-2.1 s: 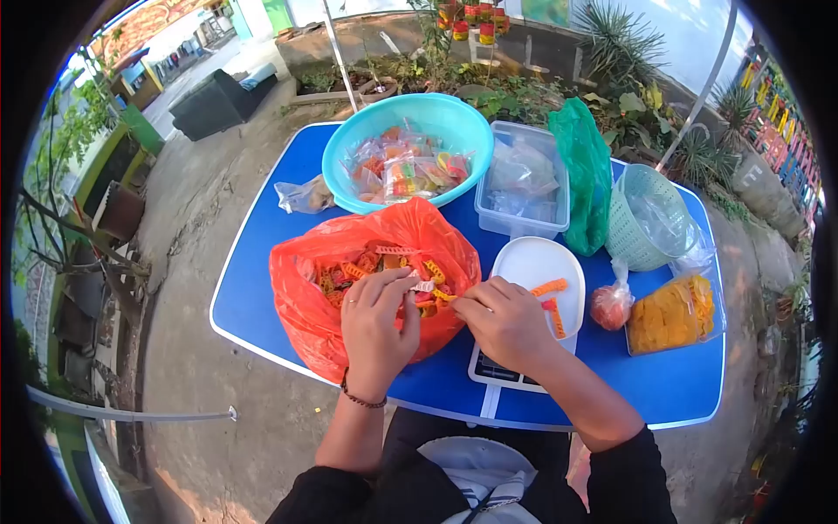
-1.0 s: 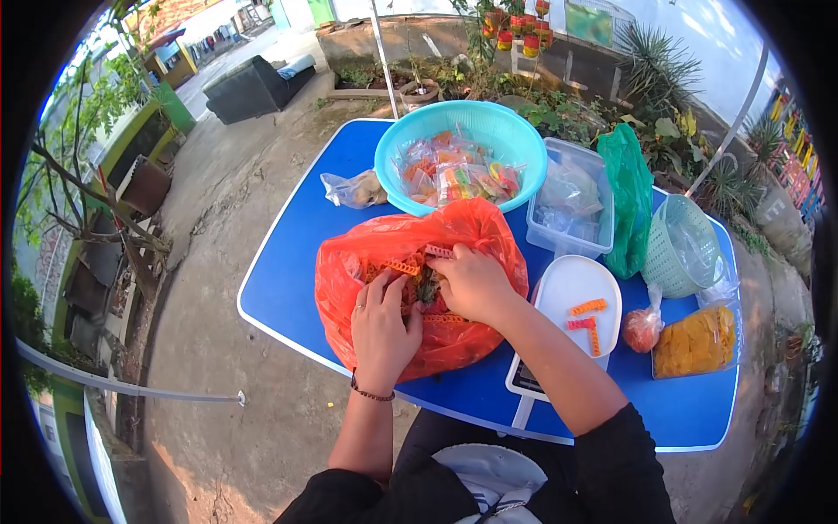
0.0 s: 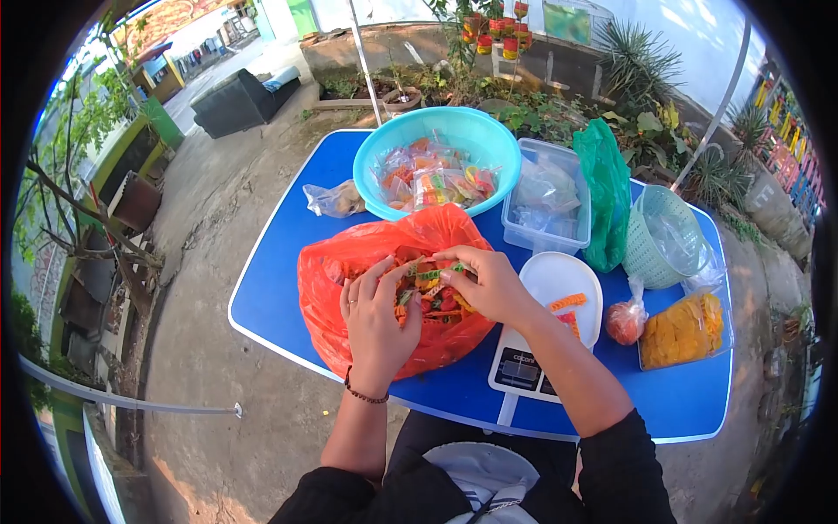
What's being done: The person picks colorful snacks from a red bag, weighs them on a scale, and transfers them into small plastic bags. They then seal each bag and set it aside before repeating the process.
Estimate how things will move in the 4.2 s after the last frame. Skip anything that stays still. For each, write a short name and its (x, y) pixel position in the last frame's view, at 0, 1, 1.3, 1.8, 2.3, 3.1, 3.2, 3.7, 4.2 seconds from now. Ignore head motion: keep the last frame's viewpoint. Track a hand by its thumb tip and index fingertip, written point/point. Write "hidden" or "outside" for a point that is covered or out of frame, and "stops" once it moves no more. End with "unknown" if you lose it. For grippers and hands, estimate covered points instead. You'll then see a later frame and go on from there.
small clear zip bag: hidden hidden hidden hidden hidden (562, 204) (554, 230) (558, 287) (560, 299)
green lattice snack stick: (445, 270) (590, 266) (595, 261) (587, 265) stops
left hand: (414, 298)/(405, 270) (550, 300)/(571, 280) (545, 298)/(569, 280) (548, 297)/(569, 284) (547, 241)/(559, 208) (564, 233)/(549, 218) (558, 243)/(553, 231) (573, 302)/(577, 277) (577, 313)/(583, 287)
right hand: (444, 274)/(438, 259) (577, 309)/(571, 288) (585, 305)/(582, 285) (582, 307)/(580, 290) (569, 245)/(568, 225) (574, 256)/(569, 231) (573, 289)/(568, 262) (574, 319)/(576, 308) (569, 323)/(574, 326)

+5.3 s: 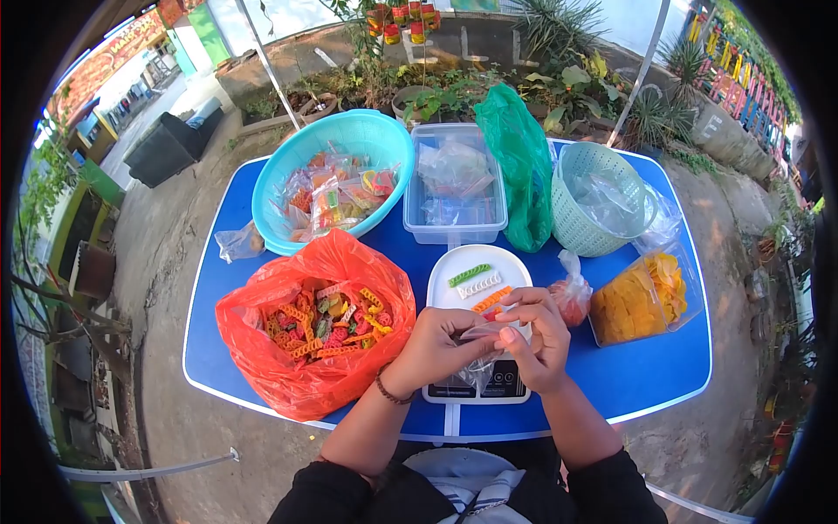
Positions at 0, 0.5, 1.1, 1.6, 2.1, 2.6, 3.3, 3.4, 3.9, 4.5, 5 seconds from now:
small clear zip bag: (479, 351) (478, 351) (472, 349) (478, 348) (481, 340) (459, 320) (460, 316) (469, 320) (481, 316) (473, 312) (466, 315)
pink lattice snack stick: hidden hidden hidden hidden hidden hidden (503, 308) (518, 298) (464, 332) stops
left hand: (494, 344)/(497, 336) (493, 334)/(497, 322) (501, 358)/(513, 317) (500, 368)/(495, 328) (493, 347)/(499, 307) (476, 316)/(464, 289) (485, 317)/(465, 285) (490, 325)/(476, 290) (489, 329)/(485, 292) (487, 324)/(480, 291) (473, 307)/(471, 288)
right hand: (503, 334)/(501, 321) (507, 326)/(506, 316) (484, 350)/(482, 342) (506, 351)/(498, 343) (491, 342)/(494, 328) (509, 314)/(513, 299) (515, 306)/(523, 297) (525, 298)/(533, 291) (496, 329)/(497, 317) (502, 321)/(499, 314) (494, 315)/(493, 306)

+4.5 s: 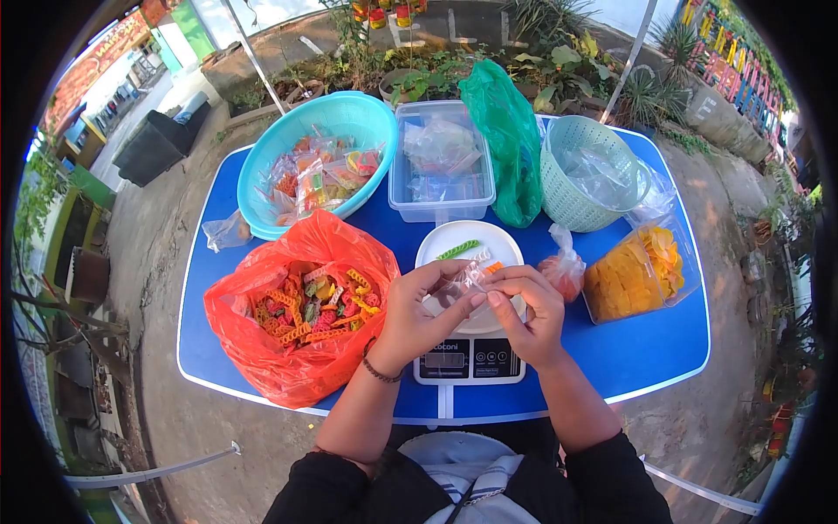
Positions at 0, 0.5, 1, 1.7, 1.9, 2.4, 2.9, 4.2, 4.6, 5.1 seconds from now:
small clear zip bag: (461, 288) (454, 291) (442, 279) (450, 272) (449, 271) (430, 272) (445, 273) (463, 300) stops
pink lattice snack stick: (451, 312) (450, 314) (442, 300) (444, 293) (441, 292) (432, 289) (440, 294) (459, 319) stops
orange lattice snack stick: (490, 270) (490, 270) (490, 270) (490, 270) (490, 270) (490, 270) (477, 271) (488, 275) (460, 302) (456, 303)
left hand: (476, 300)/(468, 267) (461, 283)/(459, 264) (436, 258)/(435, 244) (431, 251)/(429, 247) (426, 251)/(424, 246) (411, 248)/(409, 242) (419, 250)/(422, 241) (471, 291)/(476, 275) (461, 278)/(475, 261) (461, 273)/(478, 257)
right hand: (491, 297)/(488, 289) (483, 291)/(482, 282) (461, 265)/(461, 260) (491, 253)/(492, 242) (484, 252)/(484, 243) (461, 250)/(462, 244) (495, 271)/(486, 257) (497, 284)/(501, 272) (478, 303)/(482, 281) (477, 295)/(475, 282)

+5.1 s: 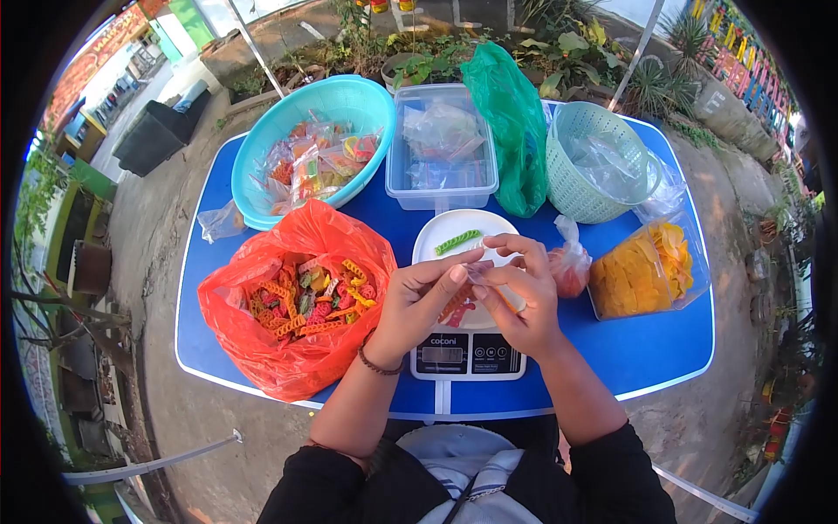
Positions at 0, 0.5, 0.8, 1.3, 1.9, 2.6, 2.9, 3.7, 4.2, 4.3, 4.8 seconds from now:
small clear zip bag: (461, 296) (456, 281) (459, 283) (462, 288) (461, 289) (443, 268) (457, 284) (469, 293) (428, 266) (430, 268) (434, 270)
white lattice snack stick: (473, 249) (473, 249) (473, 249) (473, 249) (473, 249) (473, 249) (473, 249) (473, 249) (458, 261) (459, 263) (486, 269)
pink lattice snack stick: (457, 314) (451, 302) (453, 304) (456, 307) (454, 307) (449, 296) (455, 303) (465, 315) (439, 289) stops
orange lattice snack stick: (453, 301) (443, 286) (448, 289) (458, 287) (457, 288) (436, 281) (451, 275) (432, 276) (420, 276) stops
orange lattice snack stick: (502, 299) (502, 299) hidden hidden hidden (491, 279) (513, 245) (470, 294) (430, 272) stops
left hand: (459, 267)/(478, 249) (442, 256)/(460, 243) (449, 262)/(466, 252) (458, 268)/(474, 262) (456, 265)/(473, 257) (419, 242)/(443, 232) (465, 273)/(464, 258) (465, 273)/(482, 259) (404, 237)/(430, 229) (404, 237)/(431, 229) (414, 241)/(440, 233)
right hand: (476, 290)/(475, 276) (497, 280)/(498, 254) (487, 283)/(490, 259) (488, 278)/(488, 266) (490, 277)/(488, 266) (490, 287)/(492, 275) (532, 257)/(539, 245) (489, 290)/(486, 262) (478, 281)/(472, 255) (479, 283)/(472, 258) (492, 273)/(491, 263)

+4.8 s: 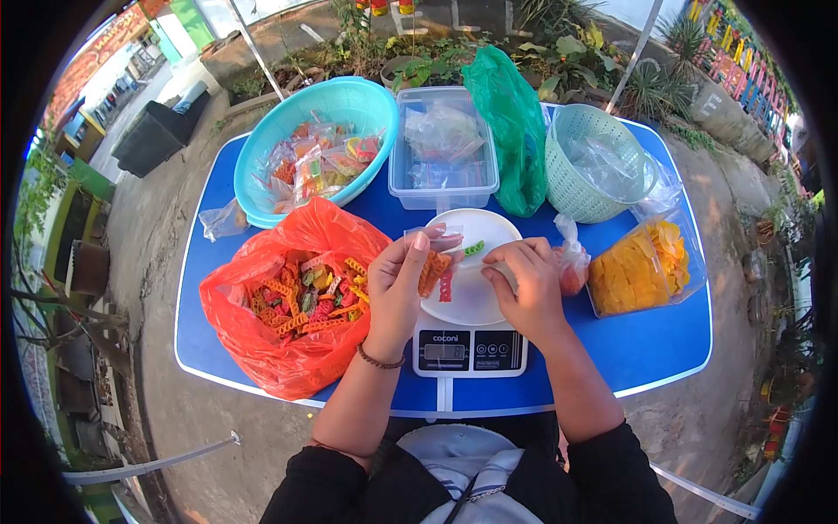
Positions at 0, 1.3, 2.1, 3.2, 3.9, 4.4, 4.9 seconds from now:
small clear zip bag: (437, 266) (475, 302) (470, 293) (472, 293) (475, 292) (489, 298) (480, 297)
pink lattice snack stick: (445, 288) (472, 324) (475, 308) (471, 310) (488, 309) (503, 311) (491, 314)
orange lattice snack stick: (428, 274) hidden hidden hidden (459, 306) (475, 306) (462, 305)
orange lattice snack stick: (439, 269) hidden hidden hidden (473, 302) (487, 304) (479, 302)
left hand: (419, 238)/(443, 230) (474, 271)/(498, 281) (454, 262)/(478, 255) (463, 269)/(475, 262) (465, 266)/(462, 257) (473, 277)/(474, 269) (464, 270)/(463, 265)
right hand: (493, 270)/(492, 261) (497, 279)/(505, 266) (482, 290)/(495, 280) (487, 286)/(493, 279) (489, 285)/(493, 280) (503, 279)/(504, 276) (509, 277)/(510, 276)

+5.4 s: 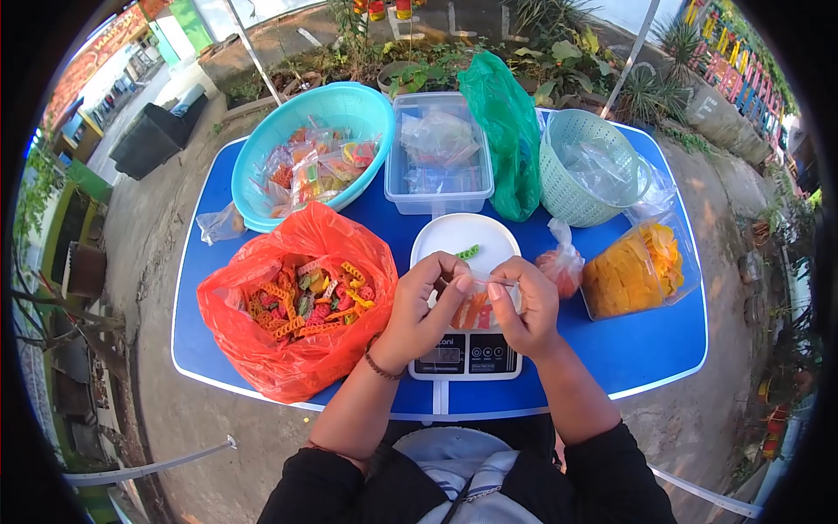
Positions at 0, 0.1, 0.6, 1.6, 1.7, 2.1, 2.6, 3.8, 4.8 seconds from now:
small clear zip bag: (477, 303) (478, 305) (477, 308) (454, 224) (431, 226) (326, 186) (323, 175) stops
green lattice snack stick: (463, 254) (463, 254) (463, 254) (463, 254) (463, 254) (463, 254) (463, 254) (457, 271) (449, 272)
pink lattice snack stick: (484, 316) (490, 318) (481, 322) (462, 249) (441, 247) (332, 186) hidden hidden hidden
left hand: (463, 280)/(465, 280) (469, 288)/(470, 285) (473, 295)/(470, 289) (440, 267)/(436, 237) (419, 269)/(411, 229) (331, 231)/(308, 185) (352, 229)/(337, 185) (430, 274)/(433, 249) (325, 336)/(290, 292)
right hand: (493, 286)/(494, 283) (494, 288)/(495, 283) (490, 290)/(493, 288) (467, 265)/(467, 245) (447, 263)/(443, 241) (348, 207)/(342, 190) (390, 211)/(372, 195) (472, 276)/(470, 270) (336, 301)/(322, 295)

